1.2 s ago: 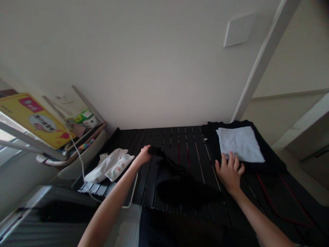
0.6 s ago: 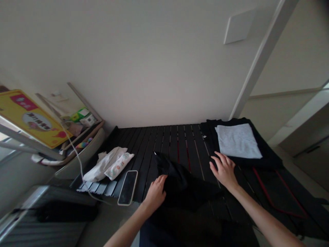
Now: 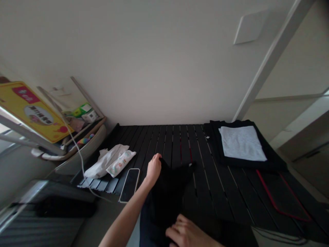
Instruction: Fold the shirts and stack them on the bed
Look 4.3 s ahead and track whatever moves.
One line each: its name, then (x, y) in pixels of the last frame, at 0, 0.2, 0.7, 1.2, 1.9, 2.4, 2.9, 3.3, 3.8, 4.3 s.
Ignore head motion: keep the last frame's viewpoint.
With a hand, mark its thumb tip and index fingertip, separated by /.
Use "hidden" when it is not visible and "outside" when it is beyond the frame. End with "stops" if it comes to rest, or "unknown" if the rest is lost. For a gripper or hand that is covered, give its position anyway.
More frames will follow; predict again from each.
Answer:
black Sunday Funday T-shirt: (170, 189) (181, 184) (180, 181) (184, 179) (181, 179) (181, 179) (181, 173) (181, 174) stops
left hand: (159, 161)/(164, 158) (179, 164)/(188, 154) (172, 180)/(174, 167) (182, 205)/(191, 198) (175, 170)/(168, 163) (169, 158)/(168, 151) (170, 162)/(167, 153) (170, 170)/(165, 159) (153, 158)/(149, 152) (151, 156)/(151, 153)
right hand: (173, 239)/(171, 234) (176, 206)/(171, 206) (187, 172)/(188, 160) (196, 156)/(192, 152) (185, 183)/(188, 167) (190, 167)/(191, 155) (189, 161)/(188, 150) (189, 156)/(189, 145) (184, 158)/(183, 147) (152, 234)/(145, 205)

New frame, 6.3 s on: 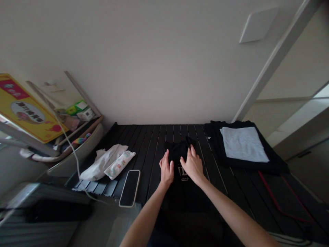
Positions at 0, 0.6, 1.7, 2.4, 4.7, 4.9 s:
black Sunday Funday T-shirt: (181, 175) (180, 175) (181, 186) (175, 179) (249, 142) (249, 142)
patterned baby shirt with mint collar: (120, 164) (120, 164) (120, 164) (120, 164) (128, 160) (149, 154)
left hand: (172, 162)/(169, 151) (175, 163)/(175, 155) (170, 223)/(182, 218) (171, 185)/(167, 172) (128, 166)/(126, 162) (150, 165)/(147, 158)
right hand: (183, 157)/(188, 148) (186, 176)/(185, 165) (208, 227)/(192, 221) (178, 190)/(177, 175) (239, 159)/(241, 148) (238, 163)/(239, 149)

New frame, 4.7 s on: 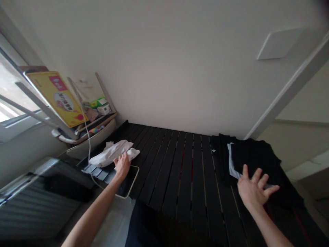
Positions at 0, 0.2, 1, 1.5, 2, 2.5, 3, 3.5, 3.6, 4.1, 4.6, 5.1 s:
patterned baby shirt with mint collar: (131, 155) (149, 154) (186, 181) (183, 182) (189, 192) (193, 192) (184, 197) (186, 198) (184, 191) (185, 230) (190, 206) (181, 182)
left hand: (130, 160)/(128, 156) (149, 163)/(147, 156) (185, 193)/(186, 192) (167, 171)/(167, 172) (189, 190)/(190, 171) (182, 199)/(182, 201) (187, 179)/(187, 181) (170, 175)/(173, 174) (167, 178)/(172, 176) (171, 206)/(170, 211) (160, 174)/(163, 175) (163, 146)/(167, 140)
right hand: (242, 179)/(246, 167) (240, 182)/(243, 168) (195, 188)/(192, 177) (205, 180)/(202, 177) (199, 180)/(198, 178) (212, 176)/(211, 175) (196, 182)/(192, 181) (201, 186)/(201, 189) (207, 182)/(208, 184) (207, 176)/(208, 183) (206, 186)/(206, 189) (206, 150)/(207, 145)

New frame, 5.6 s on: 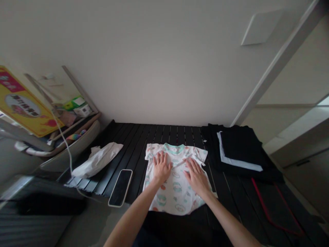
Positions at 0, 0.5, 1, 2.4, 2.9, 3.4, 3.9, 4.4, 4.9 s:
patterned baby shirt with mint collar: (177, 178) (176, 175) (177, 175) (186, 178) (187, 178) (178, 179) (175, 177) stops
left hand: (171, 163)/(167, 153) (171, 160)/(167, 150) (170, 160)/(166, 150) (178, 155)/(177, 146) (179, 162)/(176, 152) (167, 157)/(165, 148) (174, 161)/(177, 153) (173, 159)/(172, 153) (171, 168)/(172, 159)
right hand: (186, 171)/(186, 159) (184, 169)/(187, 157) (199, 197)/(190, 181) (167, 217)/(169, 190) (195, 165)/(201, 157) (176, 155)/(182, 146) (181, 167)/(180, 159) (186, 189)/(179, 185) (182, 215)/(176, 191)

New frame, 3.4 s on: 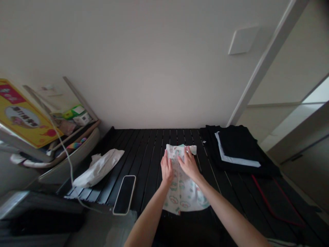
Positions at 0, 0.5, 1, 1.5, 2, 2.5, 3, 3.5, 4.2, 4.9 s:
patterned baby shirt with mint collar: (182, 181) (180, 180) (179, 181) (178, 181) (178, 194) (178, 186) (178, 184) (192, 182) (249, 146) (245, 149)
left hand: (170, 160)/(167, 151) (177, 164)/(179, 156) (176, 162)/(174, 156) (174, 171)/(175, 162) (168, 236)/(178, 218) (167, 179)/(162, 168) (174, 190)/(173, 177) (190, 188)/(194, 177) (225, 167)/(224, 153) (111, 168)/(110, 164)
right hand: (179, 157)/(184, 148) (184, 169)/(183, 162) (191, 190)/(184, 187) (190, 217)/(182, 194) (197, 225)/(189, 227) (189, 176)/(188, 165) (185, 189)/(185, 176) (203, 186)/(192, 170) (237, 154)/(238, 145) (206, 171)/(209, 162)

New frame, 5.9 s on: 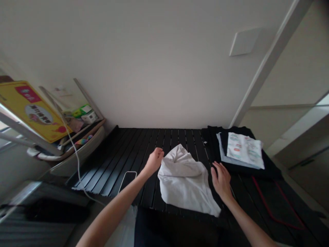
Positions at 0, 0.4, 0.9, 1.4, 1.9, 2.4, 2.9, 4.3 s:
plain white T-shirt: (185, 181) (185, 180) (182, 180) (179, 190) (173, 224) (175, 201) (178, 185) (178, 176)
left hand: (163, 153)/(164, 150) (171, 176)/(173, 166) (190, 222)/(191, 193) (173, 217)/(180, 208) (155, 194)/(158, 188) (161, 163)/(161, 165) (173, 166)/(174, 158) (168, 155)/(167, 149)
right hand: (212, 170)/(212, 164) (203, 177)/(202, 175) (190, 171)/(194, 180) (190, 192)/(177, 174) (178, 217)/(172, 215) (182, 187)/(177, 181) (185, 168)/(185, 157) (195, 164)/(191, 154)

